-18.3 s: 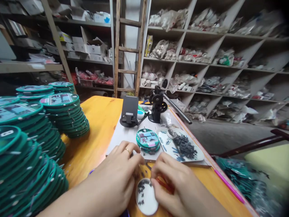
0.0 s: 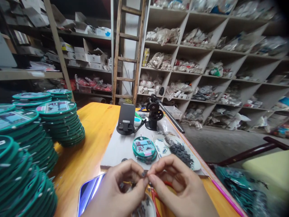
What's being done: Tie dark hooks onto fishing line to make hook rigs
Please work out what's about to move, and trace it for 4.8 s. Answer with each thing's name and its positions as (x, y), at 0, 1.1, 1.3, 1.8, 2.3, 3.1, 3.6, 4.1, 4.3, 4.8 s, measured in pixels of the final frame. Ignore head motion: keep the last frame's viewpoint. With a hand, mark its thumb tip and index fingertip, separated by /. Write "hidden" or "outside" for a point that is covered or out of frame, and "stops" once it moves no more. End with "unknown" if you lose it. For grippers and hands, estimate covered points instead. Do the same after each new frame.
bunch of short lines with dark beads: (138, 184) (132, 175) (132, 177) (131, 176) (129, 178) (129, 179) stops
left hand: (155, 177)/(146, 183) (146, 168)/(143, 175) (144, 168)/(144, 174) (144, 167)/(143, 175) (146, 171)/(144, 177) (142, 178)/(142, 180) (142, 183)/(142, 180) (141, 178)/(142, 179) (141, 180)/(141, 179) (141, 177)/(140, 180)
right hand: (151, 171)/(156, 173) (153, 168)/(150, 174) (149, 165)/(147, 167) (146, 166)/(146, 164) (144, 166)/(144, 167) (141, 167)/(143, 170) (141, 170)/(143, 171) (143, 169)/(142, 170) stops

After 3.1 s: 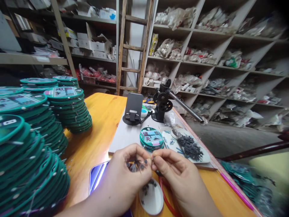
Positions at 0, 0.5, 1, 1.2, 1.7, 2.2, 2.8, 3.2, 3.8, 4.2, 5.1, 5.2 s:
left hand: (151, 166)/(151, 167) (151, 170)/(151, 168) (150, 166)/(151, 167) (150, 167)/(151, 167) (150, 165)/(150, 167) (151, 166)/(151, 167) (150, 169)/(150, 167) (149, 170)/(150, 168) (149, 172)/(149, 169) stops

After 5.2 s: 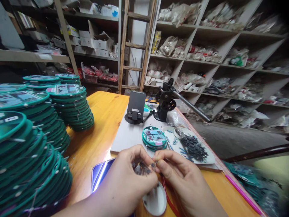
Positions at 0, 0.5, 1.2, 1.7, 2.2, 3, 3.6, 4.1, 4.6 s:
left hand: (152, 173)/(151, 169) (152, 173)/(151, 170) (154, 168)/(153, 170) (154, 168)/(154, 169) (154, 171)/(153, 171) (157, 167)/(154, 172) (157, 168)/(154, 172) (158, 165)/(155, 170) (161, 166)/(157, 174)
right hand: (155, 159)/(155, 163) (155, 160)/(155, 163) (158, 157)/(158, 160) (158, 158)/(157, 161) (158, 159)/(156, 160) (159, 158)/(156, 160) (158, 161)/(156, 163) (160, 159)/(160, 156) (160, 159)/(160, 159)

